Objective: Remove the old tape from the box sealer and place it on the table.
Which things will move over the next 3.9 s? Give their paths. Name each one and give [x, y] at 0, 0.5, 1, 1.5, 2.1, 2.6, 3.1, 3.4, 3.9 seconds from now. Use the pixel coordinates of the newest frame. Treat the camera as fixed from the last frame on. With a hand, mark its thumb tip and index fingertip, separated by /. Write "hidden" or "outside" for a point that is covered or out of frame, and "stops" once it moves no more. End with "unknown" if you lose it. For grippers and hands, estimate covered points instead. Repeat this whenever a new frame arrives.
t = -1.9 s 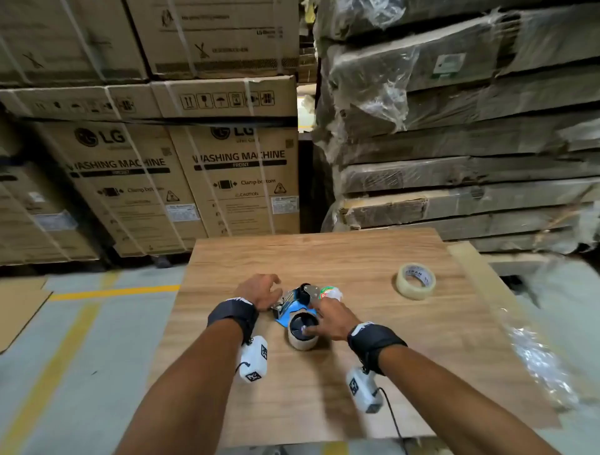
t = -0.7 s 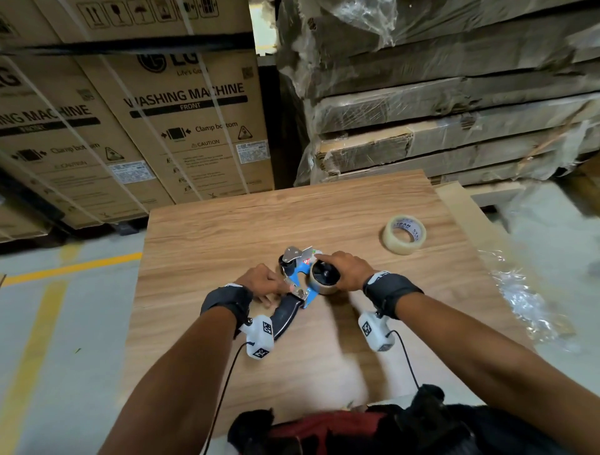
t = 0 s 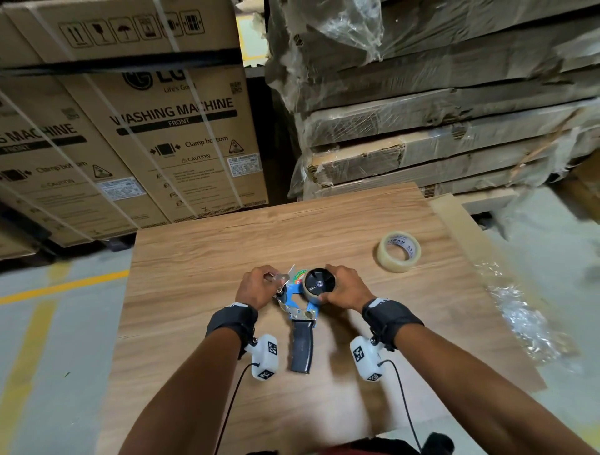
blue handheld tape dispenser: [301, 311] [310, 323] [313, 333] [319, 332] stops
nearly empty brown tape roll: [319, 284] [319, 291] [322, 301] [322, 300] stops
left hand: [283, 281]/[279, 279] [286, 306]/[278, 304] [316, 294]/[309, 283] [315, 296]/[316, 290] [312, 300]/[315, 298] [309, 298]/[311, 293] [307, 297]/[304, 292] [305, 297]/[302, 293] [306, 296]/[306, 284]
right hand: [317, 299]/[323, 274] [327, 309]/[325, 274] [334, 293]/[333, 294] [340, 301]/[346, 307] [331, 299]/[329, 294] [329, 301]/[328, 299] [314, 317]/[318, 290] [313, 322]/[314, 286] [320, 319]/[314, 286]

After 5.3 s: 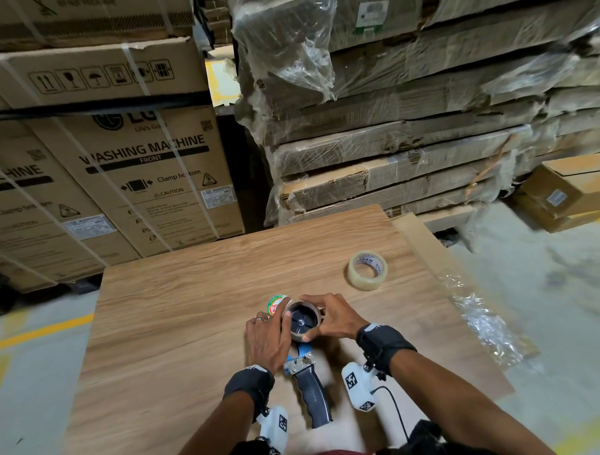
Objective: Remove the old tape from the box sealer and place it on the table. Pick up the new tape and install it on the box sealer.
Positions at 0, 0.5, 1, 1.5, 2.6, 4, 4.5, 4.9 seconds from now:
blue handheld tape dispenser: [299, 357] [305, 355] [309, 353] [306, 353] [306, 352] [295, 298] [299, 292] [301, 293]
nearly empty brown tape roll: [303, 320] [309, 320] [332, 310] [412, 307] [428, 302] stops
left hand: [287, 315]/[288, 297] [294, 313]/[293, 303] [301, 309]/[299, 307] [296, 304]/[296, 307] [271, 317]/[276, 317] [271, 298]/[281, 305] [282, 294]/[281, 298] [280, 293]/[281, 299]
right hand: [305, 341]/[298, 303] [312, 345]/[306, 302] [332, 328]/[338, 291] [409, 320]/[426, 294] [325, 371]/[335, 368] [294, 328]/[297, 333] [295, 321]/[298, 326] [294, 320]/[296, 327]

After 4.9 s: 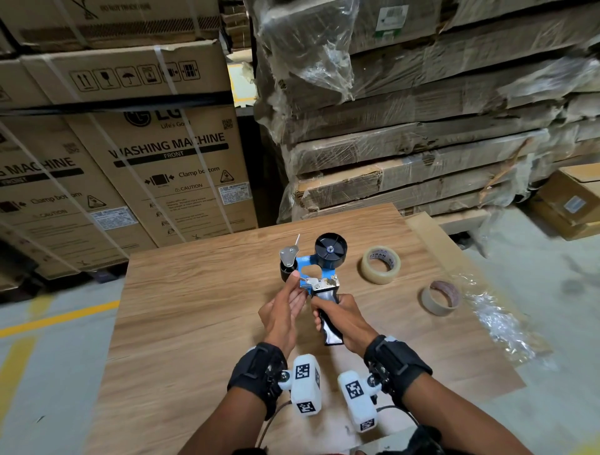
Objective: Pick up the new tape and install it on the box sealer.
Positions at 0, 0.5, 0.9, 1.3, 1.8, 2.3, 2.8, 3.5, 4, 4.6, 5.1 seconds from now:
blue handheld tape dispenser: [319, 279] [324, 278] [324, 281] [323, 285] [318, 315] [317, 318] [318, 324] stops
full clear tape roll: [380, 265] [380, 265] [380, 265] [380, 265] [380, 265] [380, 265] [380, 265] [378, 259] [349, 256] [336, 252] [332, 266]
left hand: [300, 278]/[300, 284] [299, 278]/[299, 283] [300, 291]/[302, 297] [298, 295]/[302, 306] [276, 304]/[277, 308] [284, 309]/[290, 311] [307, 288]/[312, 293] [340, 262]/[336, 254] [343, 239]/[343, 236] [335, 248]/[329, 240] [329, 248]/[331, 249]
right hand: [312, 304]/[314, 310] [315, 303]/[318, 309] [313, 306]/[315, 310] [314, 312]/[318, 317] [313, 341]/[318, 347] [311, 348]/[319, 357] [364, 292]/[369, 303] [374, 269]/[373, 265] [355, 250]/[350, 252] [346, 236]/[343, 241] [339, 243]/[332, 240]

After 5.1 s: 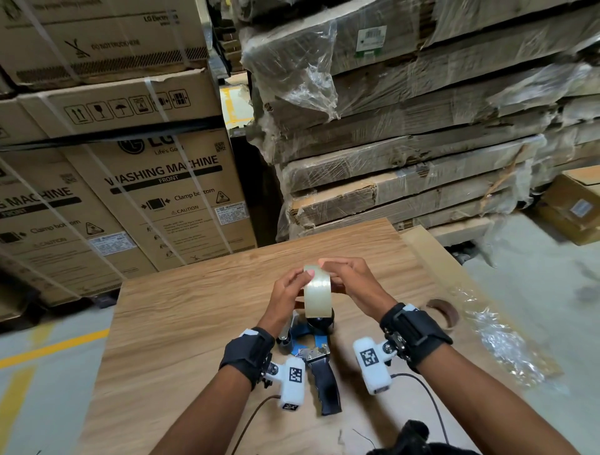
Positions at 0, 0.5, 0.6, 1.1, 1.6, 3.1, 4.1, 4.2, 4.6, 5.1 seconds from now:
left hand: [311, 273]/[316, 272] [311, 281]/[310, 263] [310, 282]/[308, 264] [306, 276]/[314, 276] [301, 270]/[310, 279] [310, 293]/[309, 271] [310, 274]/[313, 268] [304, 272]/[313, 269] [330, 311]/[320, 272] [324, 303]/[313, 269]
right hand: [322, 267]/[315, 264] [319, 267]/[314, 261] [317, 267]/[310, 262] [314, 274]/[309, 266] [314, 280]/[307, 267] [318, 283]/[312, 272] [319, 288]/[313, 269] [318, 291]/[311, 270] [326, 278]/[328, 271] [324, 286]/[322, 271]

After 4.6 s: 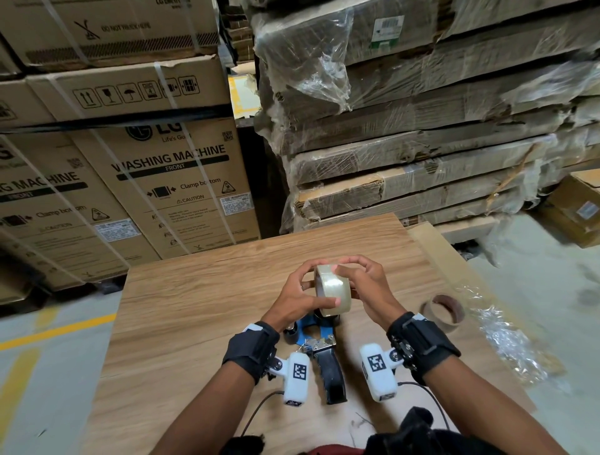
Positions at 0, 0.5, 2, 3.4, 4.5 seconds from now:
full clear tape roll: [332, 289] [329, 287] [335, 292] [336, 284] [324, 302]
left hand: [340, 302]/[330, 263] [334, 295]/[323, 261] [316, 279]/[318, 281] [304, 282]/[308, 281] [323, 316]/[311, 282]
right hand: [336, 270]/[339, 264] [334, 278]/[332, 263] [339, 294]/[322, 272] [336, 304]/[336, 258] [324, 319]/[330, 271]

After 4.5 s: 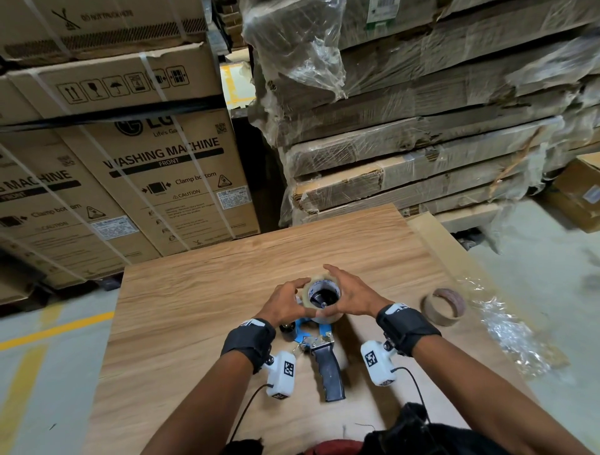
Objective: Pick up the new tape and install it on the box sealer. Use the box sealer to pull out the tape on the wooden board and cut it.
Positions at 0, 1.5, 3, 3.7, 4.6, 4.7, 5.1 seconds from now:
left hand: [320, 314]/[308, 279] [320, 322]/[309, 285] [319, 322]/[308, 293] [320, 324]/[309, 294] [319, 323]/[309, 285] [313, 330]/[306, 288] [310, 327]/[300, 318]
right hand: [322, 316]/[327, 267] [326, 323]/[330, 294] [329, 324]/[332, 288] [331, 326]/[333, 288] [331, 328]/[335, 288] [332, 328]/[339, 292] [318, 355]/[342, 329]

